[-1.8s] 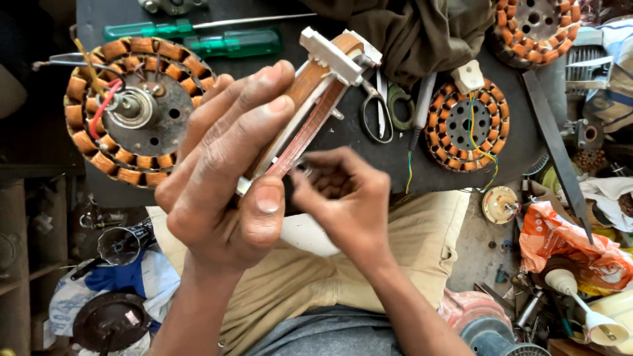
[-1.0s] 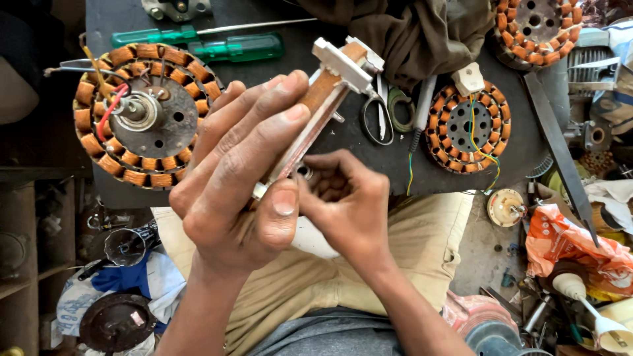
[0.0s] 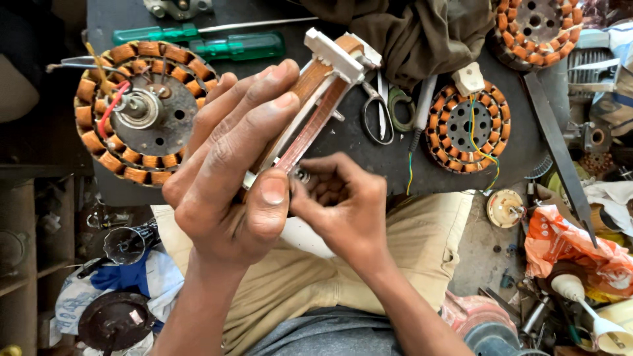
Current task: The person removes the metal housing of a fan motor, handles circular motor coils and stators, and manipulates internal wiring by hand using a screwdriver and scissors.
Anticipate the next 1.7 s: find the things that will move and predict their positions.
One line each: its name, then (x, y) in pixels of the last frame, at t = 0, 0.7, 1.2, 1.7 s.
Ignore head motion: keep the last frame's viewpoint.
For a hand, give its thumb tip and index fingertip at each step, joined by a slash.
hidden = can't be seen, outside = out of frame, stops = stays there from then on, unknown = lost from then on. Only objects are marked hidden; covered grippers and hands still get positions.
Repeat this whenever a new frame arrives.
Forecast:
copper coil ring with white plastic clips: (309, 109) (318, 115) (309, 125) (313, 159)
small metal nut: (302, 175) (314, 167) (333, 173) outside
left hand: (276, 166)/(276, 96) (292, 171)/(297, 106) (275, 202)/(280, 132) (281, 214)/(274, 205)
right hand: (288, 184)/(300, 168) (304, 177)/(314, 161) (332, 187)/(342, 167) outside

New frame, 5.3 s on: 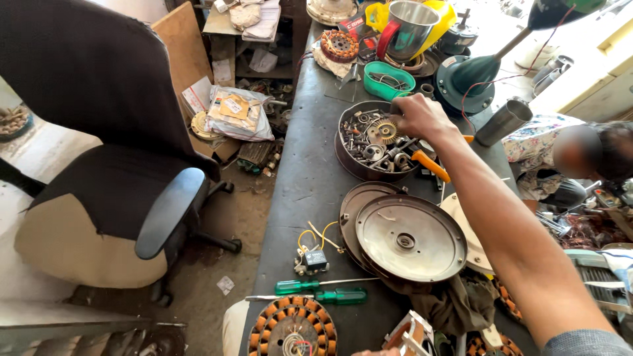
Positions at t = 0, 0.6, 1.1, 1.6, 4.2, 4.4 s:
copper coil ring with white plastic clips: (410, 338) (415, 334) (404, 344) outside (395, 338) (404, 344)
left hand: (388, 348)/(387, 347) outside/(394, 347) outside/(383, 347) outside/(378, 349) outside/(373, 345) outside/(374, 344)
right hand: (393, 122)/(396, 116) (374, 131)/(365, 113) (372, 142)/(365, 110) (363, 147)/(369, 108) (372, 128)/(366, 120) (376, 130)/(371, 125)

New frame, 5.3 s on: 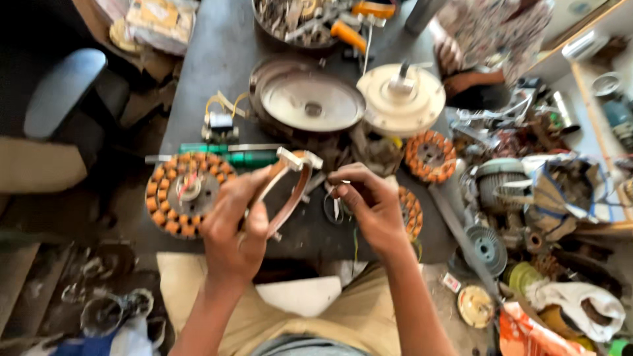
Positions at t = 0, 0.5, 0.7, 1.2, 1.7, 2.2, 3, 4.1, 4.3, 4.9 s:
copper coil ring with white plastic clips: (283, 193) (280, 185) (282, 176) (294, 171) (291, 177) (292, 173) (294, 169) (281, 158) (282, 162) (286, 168)
thin metal washer: (329, 185) (286, 209) (282, 211) (287, 199) (289, 198) (283, 203) (308, 229) (280, 202) stops
left hand: (259, 199)/(261, 170) (250, 219)/(251, 177) (262, 210)/(262, 172) (269, 193)/(283, 159) (263, 187)/(277, 155) (267, 187)/(277, 156) (267, 188)/(277, 154) (255, 184)/(273, 153) (254, 181)/(270, 152) (259, 184)/(271, 151)
right hand: (337, 188)/(334, 177) (292, 211)/(293, 203) (287, 212)/(290, 203) (290, 204)/(293, 195) (291, 202)/(294, 193) (288, 207)/(290, 196) (316, 228)/(316, 213) (283, 206)/(283, 195) (286, 207)/(286, 195) (288, 207)/(290, 196)

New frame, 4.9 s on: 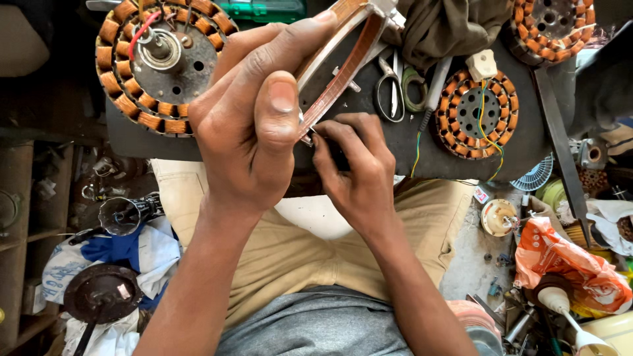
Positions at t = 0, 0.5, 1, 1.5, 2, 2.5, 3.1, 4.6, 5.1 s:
copper coil ring with white plastic clips: (336, 64) (343, 62) (339, 69) (335, 71) (336, 71) (333, 73) (330, 72) (327, 72) (323, 68)
thin metal washer: (313, 131) (312, 131) (310, 135) (347, 113) (328, 121) (332, 118) (321, 126) (335, 114) (328, 117)
left hand: (289, 89)/(306, 34) (292, 87)/(309, 32) (287, 89)/(306, 33) (274, 64)/(305, 23) (279, 68)/(307, 23) (281, 71)/(311, 26) (283, 72)/(311, 26) (275, 55)/(306, 19) (272, 57)/(307, 17)
right hand: (319, 139)/(324, 123) (321, 139)/(324, 123) (318, 141)/(324, 126) (349, 126)/(356, 114) (335, 130)/(338, 115) (332, 130)/(336, 115) (326, 138)/(330, 124) (336, 125)/(341, 112) (333, 126)/(337, 110)

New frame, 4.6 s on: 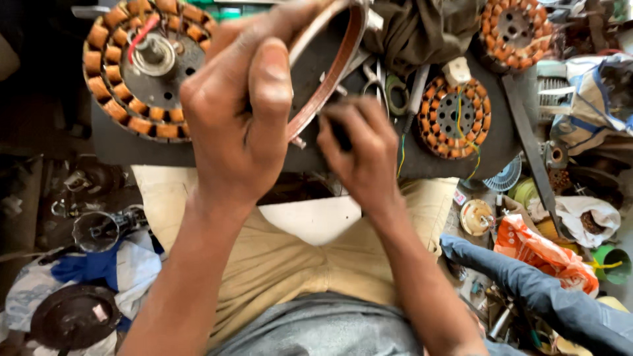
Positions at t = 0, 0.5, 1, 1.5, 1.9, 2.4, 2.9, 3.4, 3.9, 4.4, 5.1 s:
copper coil ring with white plastic clips: (320, 64) (317, 60) (315, 57) (318, 62) (317, 58) (332, 61) (332, 62) (355, 56) (361, 36) (379, 45) (367, 48)
thin metal washer: (322, 113) (315, 116) (320, 106) (328, 97) (320, 108) (333, 96) (321, 116) (348, 125) (377, 135) (352, 116) (340, 112)
left hand: (273, 47)/(299, 17) (272, 48)/(301, 14) (265, 53)/(299, 15) (265, 57)/(299, 18) (277, 53)/(301, 16) (286, 55)/(306, 20) (286, 61)/(305, 24) (371, 66)/(344, 35) (354, 42)/outside (355, 93)/(347, 15) (381, 56)/(380, 12)
right hand: (323, 124)/(328, 111) (320, 125)/(323, 109) (323, 123)/(326, 106) (332, 112)/(335, 96) (325, 123)/(327, 106) (335, 117)/(337, 100) (329, 126)/(329, 109) (351, 127)/(359, 114) (381, 142)/(385, 131) (361, 124)/(366, 110) (341, 122)/(349, 108)

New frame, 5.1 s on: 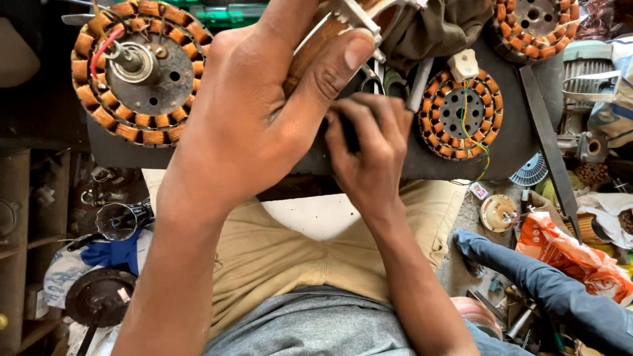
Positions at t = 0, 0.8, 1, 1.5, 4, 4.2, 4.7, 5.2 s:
copper coil ring with white plastic clips: (331, 44) (326, 61) (327, 66) (331, 68) hidden (293, 138) (291, 136) (345, 67)
thin metal washer: (329, 109) (322, 110) (317, 115) (317, 115) hidden hidden hidden (328, 116)
left hand: (347, 53)/(345, 4) (343, 26)/(334, 26) (334, 16)/(334, 20) (319, 30)/(333, 28) unknown

